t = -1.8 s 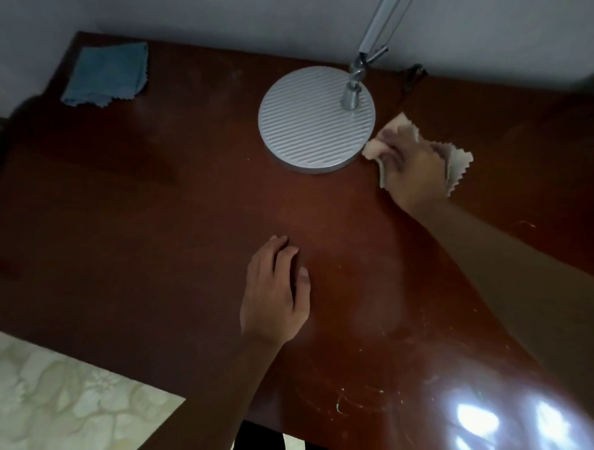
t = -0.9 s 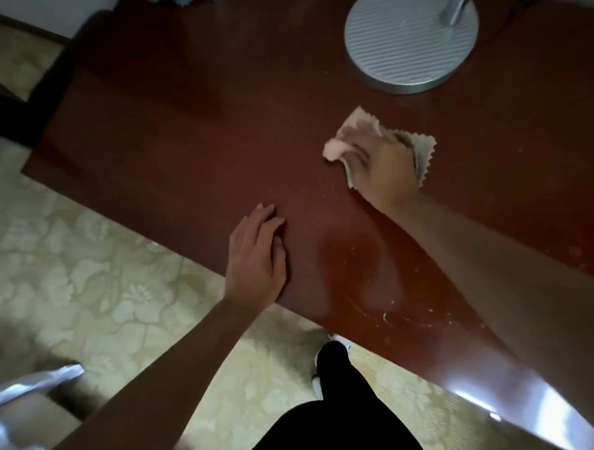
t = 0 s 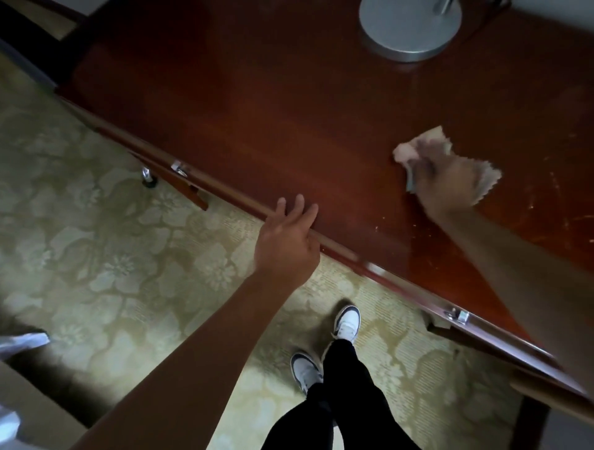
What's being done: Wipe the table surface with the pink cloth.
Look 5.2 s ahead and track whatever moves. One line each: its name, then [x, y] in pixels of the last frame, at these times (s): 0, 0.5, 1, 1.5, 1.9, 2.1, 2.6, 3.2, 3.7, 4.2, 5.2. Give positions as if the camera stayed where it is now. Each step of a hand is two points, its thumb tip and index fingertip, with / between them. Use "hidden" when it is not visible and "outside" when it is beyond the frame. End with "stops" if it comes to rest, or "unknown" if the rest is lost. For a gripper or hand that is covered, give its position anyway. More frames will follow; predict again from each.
pink cloth with zigzag edges: [444, 165] [433, 163] [433, 156] [435, 158] [486, 151] [460, 175] [420, 139] [417, 102] [469, 193] [525, 264] outside
left hand: [311, 231]/[313, 199] [342, 228]/[329, 202] [351, 215]/[335, 189] [356, 211]/[336, 186] [377, 190]/[357, 171] [346, 159]/[325, 142] [347, 150]/[323, 144] [349, 154]/[327, 145] [388, 165]/[376, 148] [441, 206]/[448, 196] [569, 274]/[579, 267]
right hand: [414, 157]/[417, 150] [407, 166]/[403, 149] [403, 160]/[394, 148] [406, 160]/[394, 158] [455, 153]/[448, 139] [438, 182]/[432, 166] [400, 145]/[387, 138] [398, 107]/[386, 96] [439, 186]/[439, 172] [502, 244]/[513, 232] outside

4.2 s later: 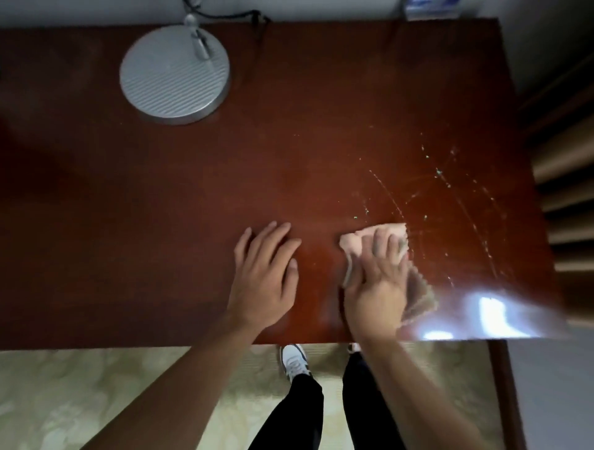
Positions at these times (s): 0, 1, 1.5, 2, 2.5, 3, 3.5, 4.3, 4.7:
pink cloth with zigzag edges: [385, 267] [532, 279] [554, 265] [530, 305] [542, 299] [458, 291] [431, 293] [287, 291] [473, 300]
left hand: [289, 257]/[294, 239] [417, 265]/[423, 251] [457, 252]/[453, 244] [444, 256]/[443, 245] [411, 292]/[420, 280] [406, 273]/[412, 263] [364, 258]/[377, 249] [255, 259]/[259, 263] [353, 269]/[364, 273]
right hand: [359, 259]/[366, 240] [514, 253]/[512, 244] [527, 249]/[526, 234] [503, 300]/[502, 279] [526, 285]/[528, 272] [434, 279]/[431, 267] [399, 284]/[406, 267] [245, 290]/[253, 265] [446, 283]/[449, 272]

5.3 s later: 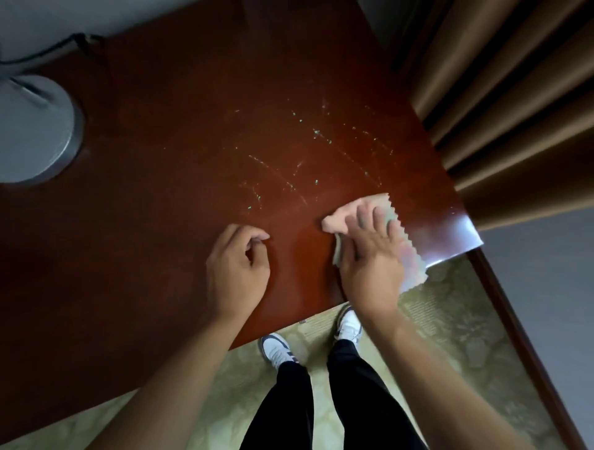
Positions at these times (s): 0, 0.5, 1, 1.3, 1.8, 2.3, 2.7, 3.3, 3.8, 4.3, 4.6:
pink cloth with zigzag edges: [374, 240] [463, 220] [438, 216] [428, 221] [334, 260] [233, 216] [232, 226] [214, 157] [235, 134] [205, 142] [155, 100]
left hand: [252, 243]/[268, 237] [322, 231]/[336, 228] [339, 227]/[345, 228] [331, 223]/[344, 223] [273, 224]/[288, 224] [153, 209]/[170, 207] [166, 202]/[178, 199] [169, 198]/[173, 187] [171, 199]/[175, 186] [158, 211]/[161, 203] [109, 206]/[112, 195]
right hand: [349, 232]/[351, 221] [449, 215]/[452, 202] [399, 230]/[408, 213] [398, 232]/[405, 214] [300, 276]/[302, 262] [198, 226]/[207, 208] [191, 238]/[198, 222] [187, 170]/[187, 156] [207, 141]/[216, 130] [179, 158]/[182, 148] [124, 113]/[128, 103]

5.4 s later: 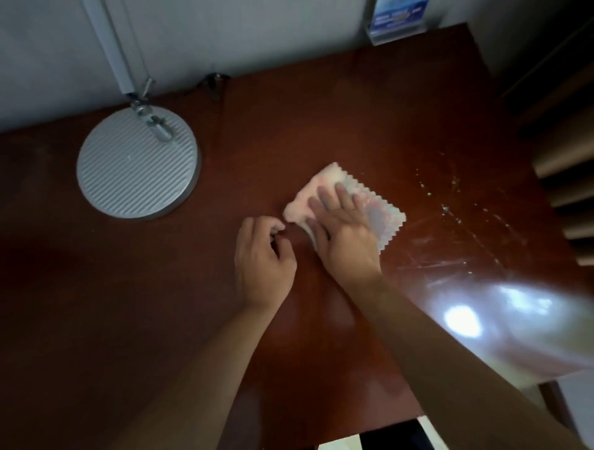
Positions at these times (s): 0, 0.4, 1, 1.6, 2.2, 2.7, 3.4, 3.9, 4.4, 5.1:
pink cloth with zigzag edges: [344, 209] [390, 215] [403, 185] [413, 205] [454, 215] [472, 215] [491, 190] [490, 220] [492, 246] [523, 224]
left hand: [276, 238]/[281, 229] [348, 240]/[352, 237] [350, 237]/[351, 235] [349, 235]/[351, 234] [351, 240]/[353, 236] [364, 242]/[361, 225] [364, 232]/[348, 205] stops
right hand: [312, 217]/[314, 203] [358, 229]/[353, 212] [377, 199]/[371, 175] [383, 218]/[375, 203] [419, 222]/[414, 204] [441, 219]/[435, 201] [456, 189]/[457, 169] [455, 220]/[457, 199] [456, 248]/[458, 224] [489, 214]/[485, 197]

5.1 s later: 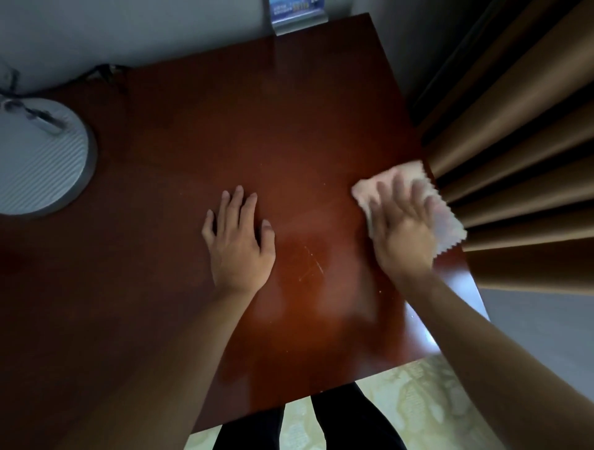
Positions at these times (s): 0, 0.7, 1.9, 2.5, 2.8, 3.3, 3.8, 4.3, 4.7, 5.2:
pink cloth with zigzag edges: [409, 210] [317, 270] [435, 228] [385, 195] [371, 177] [369, 178] [330, 174] [229, 207] [210, 182] [205, 198]
left hand: [262, 220]/[249, 195] [223, 250]/[209, 220] [330, 249]/[329, 223] [326, 233]/[303, 210] [327, 232]/[301, 209] [318, 230]/[296, 210] [313, 231]/[297, 216] [175, 271]/[170, 250] [120, 297]/[110, 268] [117, 299]/[111, 272]
right hand: [377, 201]/[380, 185] [286, 268]/[300, 239] [409, 228]/[418, 203] [360, 208]/[354, 185] [348, 194]/[341, 168] [338, 194]/[334, 176] [305, 196]/[293, 181] [199, 230]/[195, 211] [180, 193]/[183, 171] [178, 205]/[181, 181]

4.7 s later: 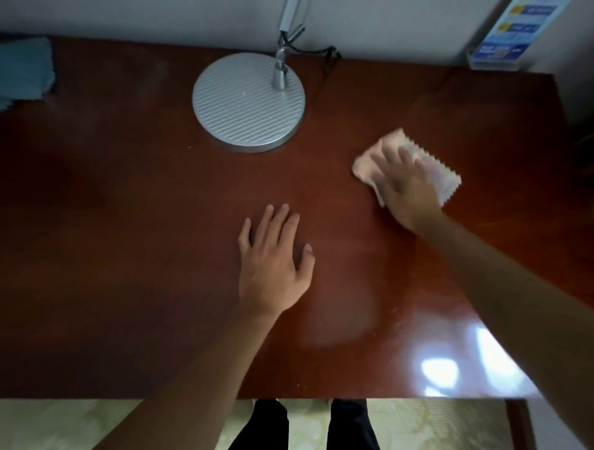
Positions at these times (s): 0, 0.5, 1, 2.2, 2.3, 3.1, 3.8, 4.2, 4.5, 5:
pink cloth with zigzag edges: [405, 171] [402, 182] [398, 172] [403, 151] [408, 143] [362, 209] [167, 155] [188, 213] [192, 171] [209, 316]
left hand: [305, 246]/[293, 218] [304, 246]/[293, 222] [302, 248]/[293, 223] [299, 246]/[295, 225] [298, 244]/[293, 224] [291, 241]/[283, 220] [133, 250]/[122, 231] [130, 250]/[121, 233] [116, 255]/[119, 233] [160, 280]/[161, 254]
right hand: [375, 171]/[373, 154] [377, 181]/[376, 162] [375, 173]/[374, 155] [369, 161]/[373, 138] [370, 147]/[375, 126] [330, 241]/[324, 206] [142, 182]/[138, 160] [162, 239]/[154, 214] [160, 192]/[164, 168] [160, 342]/[168, 303]

